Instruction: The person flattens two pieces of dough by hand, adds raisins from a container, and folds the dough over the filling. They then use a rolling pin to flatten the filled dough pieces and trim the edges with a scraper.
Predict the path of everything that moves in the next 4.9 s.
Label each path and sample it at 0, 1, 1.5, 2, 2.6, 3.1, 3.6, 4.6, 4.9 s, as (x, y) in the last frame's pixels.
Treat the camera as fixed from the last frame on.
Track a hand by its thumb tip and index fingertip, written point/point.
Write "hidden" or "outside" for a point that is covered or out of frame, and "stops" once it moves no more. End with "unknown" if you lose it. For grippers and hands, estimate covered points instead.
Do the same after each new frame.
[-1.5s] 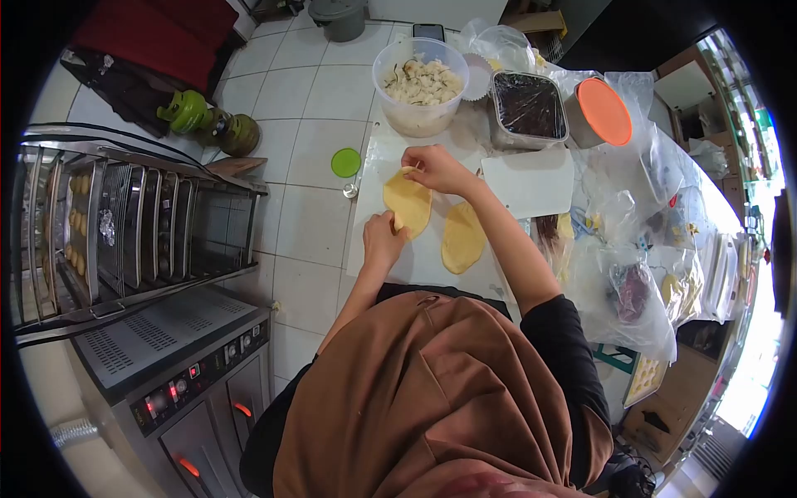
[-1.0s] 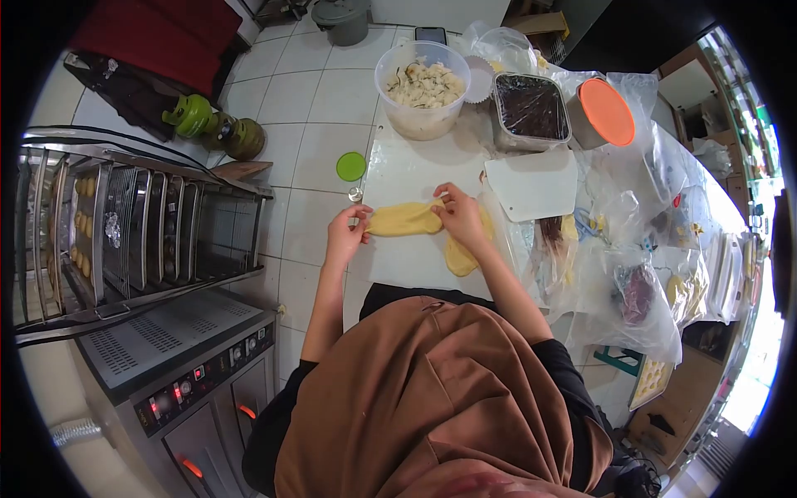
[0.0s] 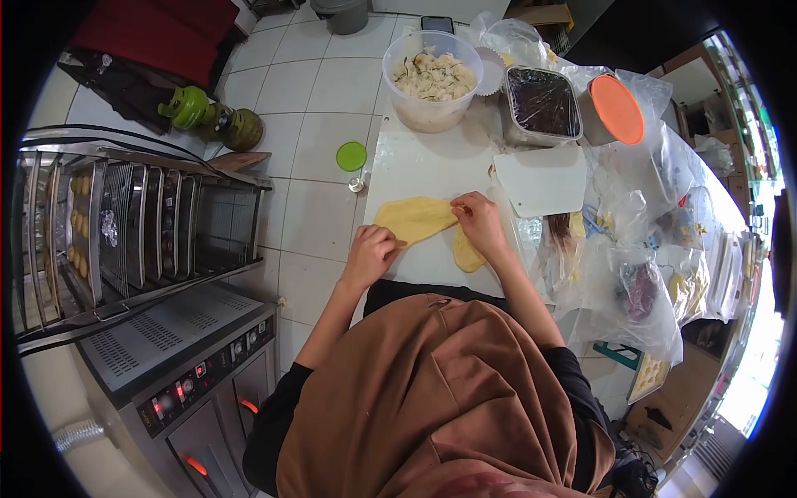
flat yellow dough piece: (415, 219) (409, 207) (413, 212) (414, 200) (419, 199) (409, 193) stops
flat yellow dough piece: (467, 249) (467, 249) (467, 249) (467, 249) (467, 249) (481, 236) (489, 243) (480, 231) (483, 230)
white rolling pin: (507, 218) (507, 218) (507, 218) (507, 218) (507, 218) (508, 214) (545, 229) (652, 222) (642, 209)
white plastic dough scraper: (542, 181) (542, 181) (542, 181) (542, 181) (542, 181) (542, 181) (541, 179) (645, 185) (637, 192)
left hand: (398, 253)/(400, 243) (409, 217)/(403, 206) (408, 195)/(403, 188) (408, 170)/(403, 157) (417, 189)/(413, 157) (477, 207)/(484, 194) (500, 252)/(514, 220) (490, 275)/(498, 241) (482, 272)/(488, 241)
right hand: (456, 211)/(455, 205) (426, 215)/(428, 184) (423, 188)/(423, 182) (419, 160)/(423, 153) (445, 156)/(446, 150) (512, 241)/(525, 226) (540, 213)/(543, 219) (641, 205)/(648, 214) (618, 214)/(623, 210)

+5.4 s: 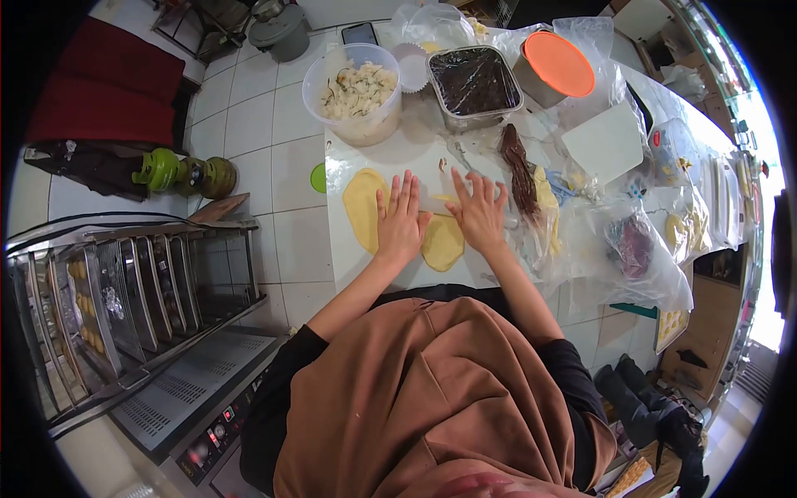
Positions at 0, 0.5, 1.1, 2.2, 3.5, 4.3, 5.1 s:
white rolling pin: (437, 205) (441, 183) (461, 191) (443, 285) hidden hidden hidden
clear plastic wrap cover: (474, 81) (474, 81) (474, 81) (474, 81) (474, 81) (476, 81) (464, 66)
left hand: (429, 212)/(414, 179) (417, 165)/(407, 149) (430, 220)/(423, 191) (435, 296)/(440, 263) (446, 229)/(438, 190) (431, 234)/(439, 222) (301, 257)/(302, 247)
right hand: (448, 204)/(458, 171) (456, 166)/(467, 161) (488, 195)/(481, 211) (441, 298)/(451, 262) (515, 115)/(523, 105) (529, 103)/(519, 105) (487, 83)/(489, 64)

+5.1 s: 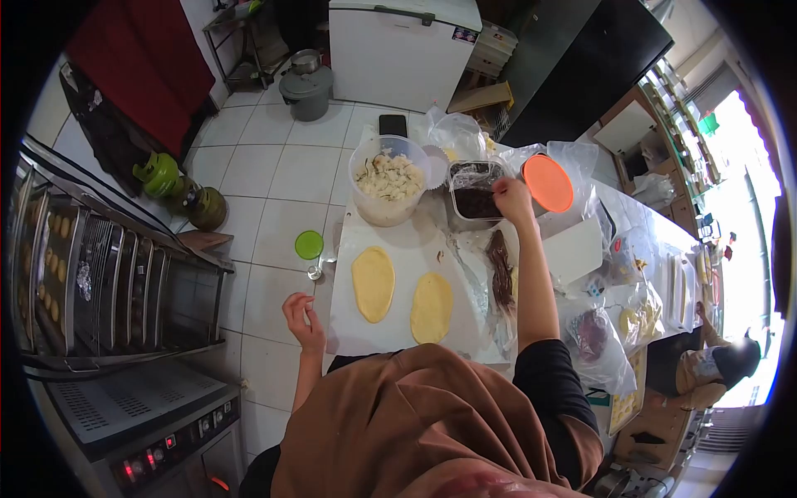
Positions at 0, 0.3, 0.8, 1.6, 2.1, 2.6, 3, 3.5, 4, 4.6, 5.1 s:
handful of dark raisins: hidden hidden (483, 199) (381, 271) (376, 280) stops
handful of dark raisins: hidden hidden hidden hidden hidden hidden hidden (466, 199) (483, 197) (444, 298) (441, 321)
left hand: (308, 307)/(312, 298) (315, 303)/(319, 293) (328, 299)/(326, 286) (335, 299)/(330, 285) (334, 299)/(330, 285) (334, 299)/(331, 286) stops
right hand: (491, 194)/(495, 179) (468, 213)/(474, 197) (479, 196)/(477, 191) (376, 276)/(373, 262) (376, 292)/(373, 277) (374, 282)/(372, 270) (404, 246)/(401, 236) (461, 211)/(464, 195) (484, 193)/(478, 186) (440, 299)/(437, 287) (435, 326)/(436, 314)

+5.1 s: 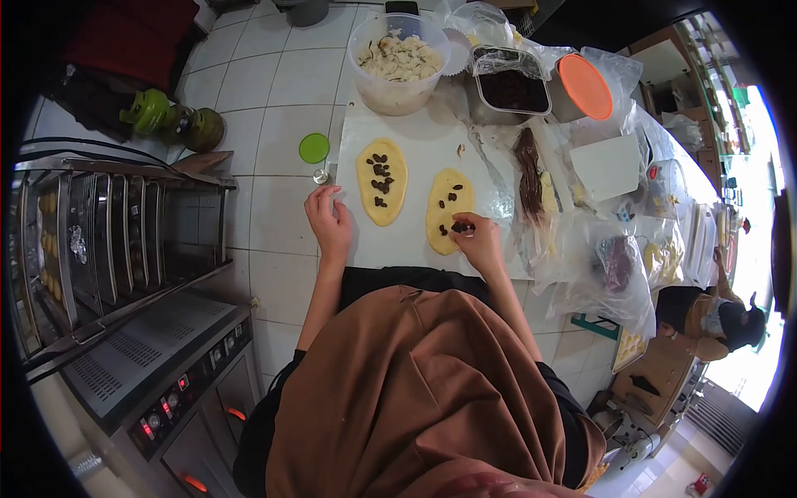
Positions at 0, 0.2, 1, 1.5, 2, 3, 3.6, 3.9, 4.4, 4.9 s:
handful of dark raisins: (461, 227) (458, 211) (450, 209) (450, 209) (450, 209) (450, 209) hidden hidden hidden hidden
handful of dark raisins: hidden hidden hidden (498, 85) (512, 140) (460, 217) (462, 198) (460, 185) (452, 212) (450, 212)
right hand: (454, 232)/(455, 218) (461, 212)/(461, 199) (523, 128)/(522, 116) (496, 92)/(493, 82) (519, 137)/(511, 130) (460, 218)/(454, 210) (464, 196)/(459, 186) (465, 189)/(462, 178) (460, 216)/(452, 203) (476, 213)/(467, 202)

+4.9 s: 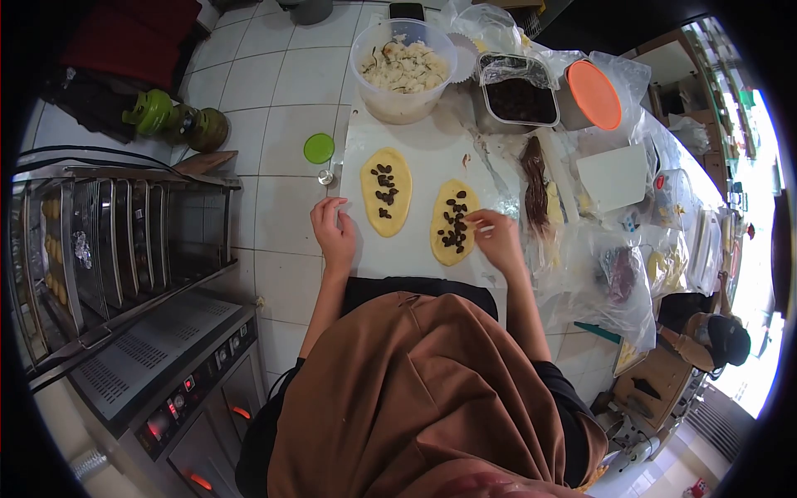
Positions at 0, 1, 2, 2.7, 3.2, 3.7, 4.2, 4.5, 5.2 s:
handful of dark raisins: hidden (501, 96) (407, 166) (400, 174) (399, 204) (401, 182) (402, 195) (394, 188) (388, 186)
right hand: (480, 226)/(471, 215) (497, 109)/(496, 91) (397, 172)/(395, 162) (396, 179)/(390, 167) (399, 212)/(387, 197) (396, 190)/(387, 177) (401, 202)/(396, 190) (401, 198)/(398, 185) (465, 214)/(461, 200)

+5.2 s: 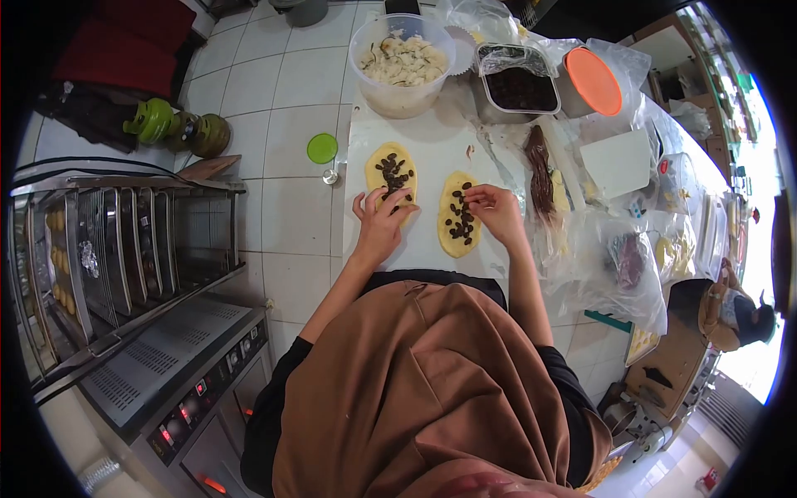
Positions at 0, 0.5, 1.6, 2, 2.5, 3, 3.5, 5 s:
left hand: (391, 221)/(413, 210) (388, 224)/(407, 217) (332, 222)/(348, 207) (352, 224)/(369, 215) (342, 238)/(357, 228) (344, 246)/(358, 236) (443, 243)/(433, 230) (471, 254)/(471, 250)
right hand: (472, 205)/(467, 191) (465, 235)/(464, 227) (525, 99)/(522, 92) (472, 217)/(466, 207) (482, 199)/(476, 187) (482, 198)/(480, 189) (454, 187)/(439, 179) (494, 209)/(487, 203)

